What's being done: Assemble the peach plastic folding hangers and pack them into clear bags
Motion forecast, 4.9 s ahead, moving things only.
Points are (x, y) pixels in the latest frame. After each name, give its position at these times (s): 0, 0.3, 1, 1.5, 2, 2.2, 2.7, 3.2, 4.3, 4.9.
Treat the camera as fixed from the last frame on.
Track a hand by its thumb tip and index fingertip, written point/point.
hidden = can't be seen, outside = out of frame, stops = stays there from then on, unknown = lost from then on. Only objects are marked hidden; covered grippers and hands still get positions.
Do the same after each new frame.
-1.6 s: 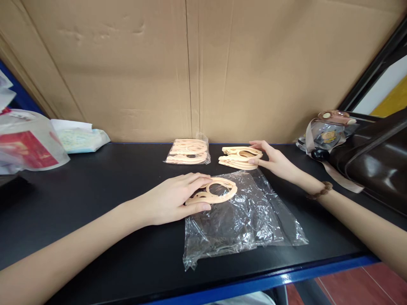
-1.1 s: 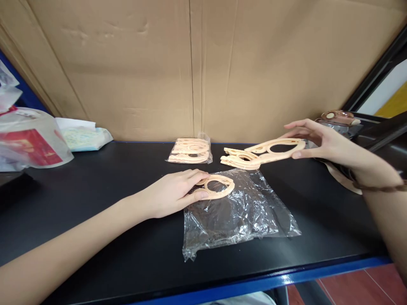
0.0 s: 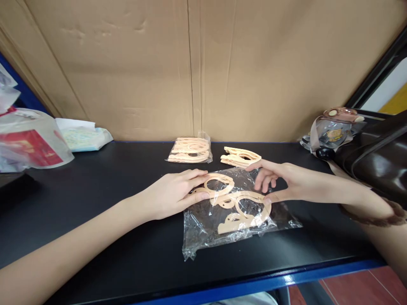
peach folding hanger: (244, 211) (236, 215) (230, 218) (231, 218) (230, 218) (228, 219) (215, 224) stops
peach folding hanger: (241, 154) (241, 154) (241, 154) (241, 154) (241, 154) (241, 154) (241, 154) (241, 154) (273, 147) (273, 183)
left hand: (209, 194)/(213, 179) (209, 194)/(213, 178) (210, 193)/(213, 179) (184, 247)/(208, 177) (183, 254)/(207, 176) (184, 252)/(207, 176) (186, 252)/(206, 176) (187, 253)/(207, 177) (209, 186)/(211, 175) (210, 188)/(212, 181)
right hand: (264, 203)/(243, 175) (272, 200)/(245, 176) (281, 210)/(243, 174) (258, 217)/(235, 158) (257, 228)/(229, 168) (254, 230)/(227, 168) (248, 225)/(224, 172) (254, 187)/(240, 152) (285, 153)/(282, 132) (290, 190)/(276, 169)

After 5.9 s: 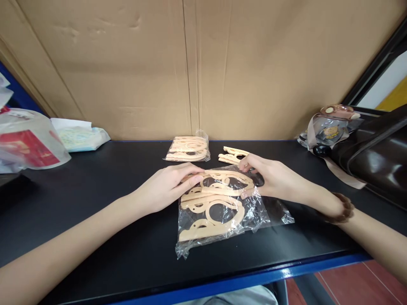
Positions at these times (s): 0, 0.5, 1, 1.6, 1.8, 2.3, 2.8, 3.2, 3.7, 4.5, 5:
clear plastic bag: (229, 207) (228, 206) (227, 212) (225, 212) (226, 212) (227, 210) (225, 209) (221, 203) stops
peach folding hanger: (226, 182) (216, 182) (210, 188) (209, 187) (209, 187) (209, 186) (209, 185) (204, 181) stops
peach folding hanger: (237, 155) (237, 155) (237, 155) (237, 155) (237, 155) (237, 155) (246, 149) (280, 161) (265, 190) (248, 201) (241, 203)
left hand: (203, 177)/(206, 174) (201, 174)/(206, 173) (205, 179)/(213, 178) (205, 182)/(216, 176) (207, 183)/(217, 177) (209, 190)/(214, 175) (207, 186)/(211, 174) (203, 178)/(208, 172) (202, 177)/(208, 172) unknown
right hand: (242, 196)/(243, 174) (241, 188)/(238, 167) (234, 192)/(230, 162) (232, 186)/(232, 159) (240, 171)/(241, 151) (244, 162)/(243, 146) (248, 156)/(250, 139) (287, 169)/(280, 148) (280, 196)/(265, 178) (269, 213)/(255, 188) (259, 218)/(247, 190)

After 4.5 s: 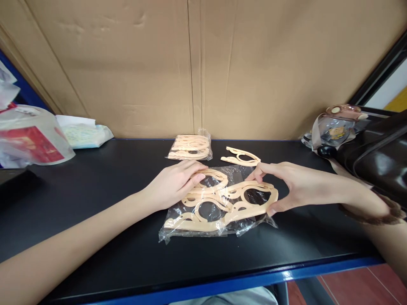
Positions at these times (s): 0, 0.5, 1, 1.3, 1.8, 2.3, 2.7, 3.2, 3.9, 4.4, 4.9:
peach folding hanger: (248, 202) (241, 204) (228, 209) (220, 210) (217, 213) (200, 215) stops
peach folding hanger: (241, 157) (241, 157) (241, 157) (241, 157) (241, 157) (241, 157) (241, 157) (241, 157) (264, 147) (259, 180) (255, 184)
right hand: (269, 214)/(256, 188) (259, 219)/(248, 190) (259, 216)/(246, 197) (255, 219)/(257, 198) (255, 222)/(253, 205) (235, 221)/(240, 197) (230, 215)/(240, 194) (250, 163)/(249, 151) (275, 152)/(273, 129) (276, 189)/(259, 162) (276, 194)/(263, 166)

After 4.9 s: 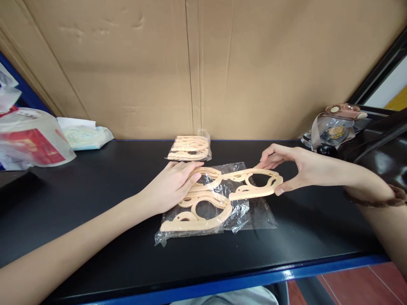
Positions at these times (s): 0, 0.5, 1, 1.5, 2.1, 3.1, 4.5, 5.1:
clear plastic bag: (216, 201) (216, 201) (216, 202) (216, 201) (213, 211) (229, 207) (231, 215) (232, 215)
peach folding hanger: (197, 213) (197, 213) (197, 213) (197, 213) (205, 234) hidden hidden hidden
peach folding hanger: (254, 184) (220, 188) (209, 190) (205, 192) (203, 207) (230, 207) stops
left hand: (201, 173)/(203, 166) (201, 173)/(204, 165) (201, 173)/(204, 166) (201, 174)/(204, 166) (205, 177)/(203, 180) (197, 173)/(191, 177) (189, 182)/(201, 188) (201, 193)/(219, 192)
right hand: (275, 194)/(263, 166) (243, 200)/(236, 173) (238, 196)/(235, 172) (239, 194)/(235, 168) (244, 195)/(234, 170) (249, 170)/(256, 169) (258, 175)/(252, 186) (249, 188)/(227, 193)

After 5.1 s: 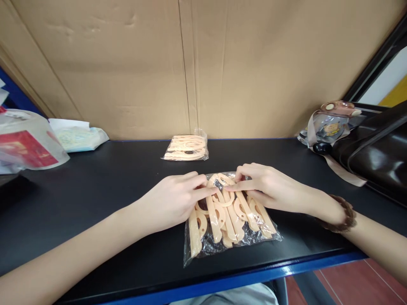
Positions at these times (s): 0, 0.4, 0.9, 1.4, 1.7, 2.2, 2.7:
clear plastic bag: (229, 214) (227, 216) (226, 215) (226, 217) (226, 217) (233, 215) (231, 189)
peach folding hanger: (229, 206) (227, 207) (227, 206) (227, 208) (227, 209) (233, 207) (229, 182)
left hand: (198, 192)/(216, 191) (194, 190)/(215, 193) (183, 186)/(189, 195) (191, 189)/(189, 196) (177, 184)/(182, 191) (230, 248)/(242, 221) (201, 193)/(219, 190)
right hand: (246, 186)/(224, 192) (246, 184)/(233, 194) (254, 181)/(251, 192) (249, 184)/(259, 194) (259, 173)/(265, 183) (233, 178)/(234, 185) (249, 183)/(236, 163)

